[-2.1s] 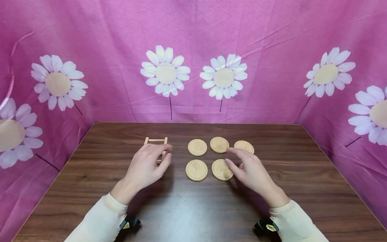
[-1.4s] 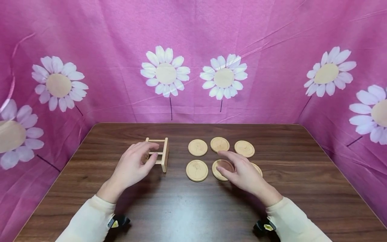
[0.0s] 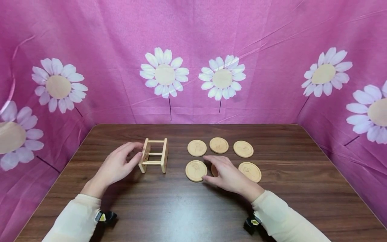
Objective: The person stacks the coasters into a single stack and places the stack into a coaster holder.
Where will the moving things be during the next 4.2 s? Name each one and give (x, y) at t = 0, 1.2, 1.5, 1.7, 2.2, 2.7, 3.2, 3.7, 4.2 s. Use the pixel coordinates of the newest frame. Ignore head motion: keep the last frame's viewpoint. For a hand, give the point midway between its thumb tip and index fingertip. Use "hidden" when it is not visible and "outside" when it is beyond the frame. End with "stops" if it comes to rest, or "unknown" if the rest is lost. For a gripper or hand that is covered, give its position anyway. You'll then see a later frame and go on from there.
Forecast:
round wooden coaster: (196, 171) (196, 171) (196, 171) (196, 170) (198, 170) (204, 169) (213, 167) (219, 167) (223, 168)
right hand: (207, 169) (201, 172) (200, 172) (200, 172) (201, 172) (208, 171) (217, 169) (224, 168) (228, 169)

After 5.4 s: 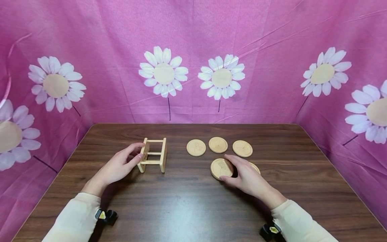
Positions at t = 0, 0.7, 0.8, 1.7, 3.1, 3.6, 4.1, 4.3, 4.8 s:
right hand: (227, 167) (221, 161) (220, 160) (210, 152) (201, 147) (200, 147) (201, 146) (202, 146) (207, 146)

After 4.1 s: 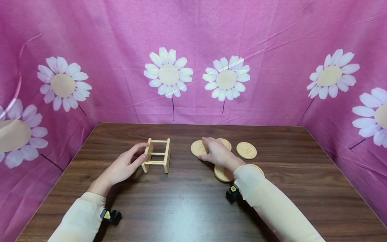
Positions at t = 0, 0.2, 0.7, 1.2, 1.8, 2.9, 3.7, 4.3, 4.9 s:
round wooden coaster: (200, 149) (202, 148) (207, 149) (212, 151) (218, 156) (225, 164) (226, 169) stops
right hand: (205, 147) (206, 147) (211, 148) (216, 152) (222, 156) (230, 165) (232, 170) (233, 170) (236, 160)

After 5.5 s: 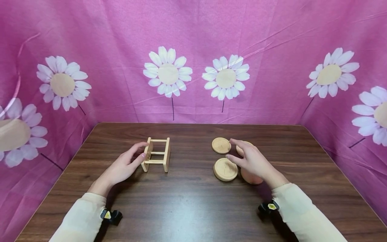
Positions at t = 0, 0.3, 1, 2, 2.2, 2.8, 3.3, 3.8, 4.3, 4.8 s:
round wooden coaster: (221, 145) (221, 145) (221, 145) (221, 145) (221, 145) (224, 146) (228, 149) (228, 155) (229, 160) (228, 164)
right hand: (234, 148) (233, 146) (229, 143) (226, 145) (227, 145) (230, 145) (234, 148) (235, 156) (235, 161) (235, 165)

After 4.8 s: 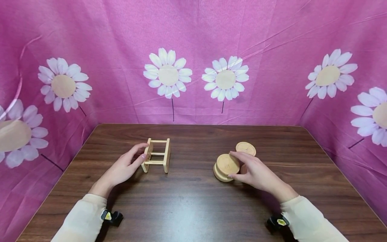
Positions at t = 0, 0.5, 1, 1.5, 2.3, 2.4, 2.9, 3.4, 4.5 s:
right hand: (235, 166) (233, 168) (233, 169) (235, 168) (246, 170) (247, 170) (254, 173) (257, 174) (258, 174)

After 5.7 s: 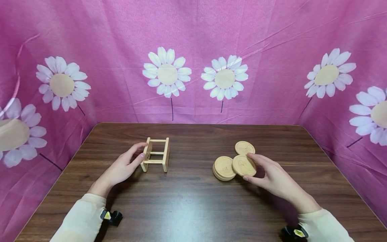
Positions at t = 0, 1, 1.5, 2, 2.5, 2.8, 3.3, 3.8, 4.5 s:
round wooden coaster: (244, 166) (227, 165) stops
right hand: (251, 168) (234, 166) (233, 166) (238, 161) (249, 156) (252, 152) (252, 149) stops

